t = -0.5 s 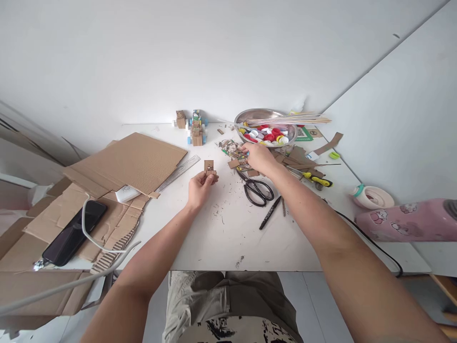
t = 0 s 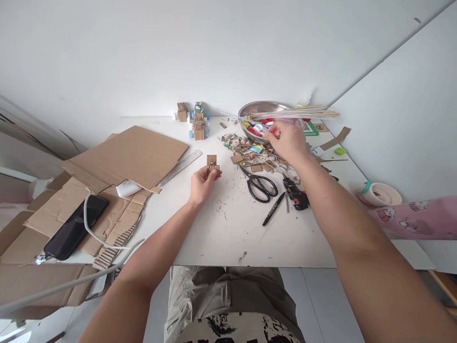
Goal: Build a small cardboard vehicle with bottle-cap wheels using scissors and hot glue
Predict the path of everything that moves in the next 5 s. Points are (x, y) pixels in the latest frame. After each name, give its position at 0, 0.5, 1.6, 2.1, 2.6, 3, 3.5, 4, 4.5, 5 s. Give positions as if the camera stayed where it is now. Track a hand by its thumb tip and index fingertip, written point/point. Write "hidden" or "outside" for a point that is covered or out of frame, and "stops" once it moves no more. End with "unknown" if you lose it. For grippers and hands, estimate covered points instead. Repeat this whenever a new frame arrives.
black scissors: (259, 185) (259, 185) (259, 185) (259, 185) (259, 185) (259, 185) (259, 185) (259, 185) (252, 182) (248, 175)
thin white stick: hidden hidden hidden hidden hidden hidden (280, 79) (217, 180) (210, 189) (207, 189)
bag of wooden skewers: (297, 113) hidden (308, 111) (309, 117) (311, 119) (315, 121) (311, 127) stops

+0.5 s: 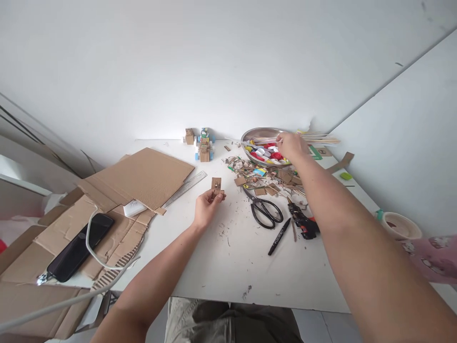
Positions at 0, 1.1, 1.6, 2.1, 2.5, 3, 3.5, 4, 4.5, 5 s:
black scissors: (263, 209) (263, 209) (263, 209) (263, 209) (263, 209) (263, 209) (263, 209) (256, 206) (252, 200) (231, 213)
thin white stick: hidden hidden hidden hidden hidden (279, 113) (221, 204) (214, 212) (211, 213) (211, 218)
bag of wooden skewers: hidden (308, 141) (309, 146) (311, 148) (315, 151) (306, 164) stops
left hand: (224, 194)/(221, 196) (224, 195)/(224, 199) (226, 194)/(223, 199) (226, 194)/(224, 199) (225, 195)/(224, 198) (226, 197)/(221, 197) (222, 192)/(213, 193) stops

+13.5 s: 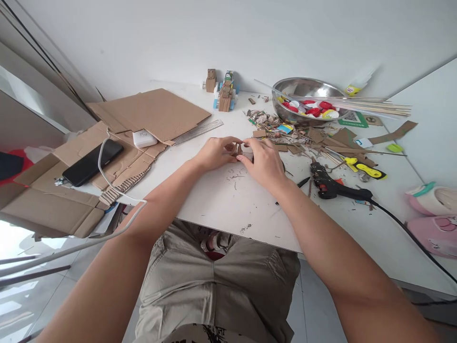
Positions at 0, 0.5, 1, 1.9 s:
left hand: (232, 160)/(240, 145) (227, 158)/(230, 148) (231, 159)/(234, 149) (230, 160)/(235, 150)
right hand: (236, 155)/(235, 146) (234, 157)/(232, 147) (238, 160)/(239, 144) (243, 158)/(243, 160)

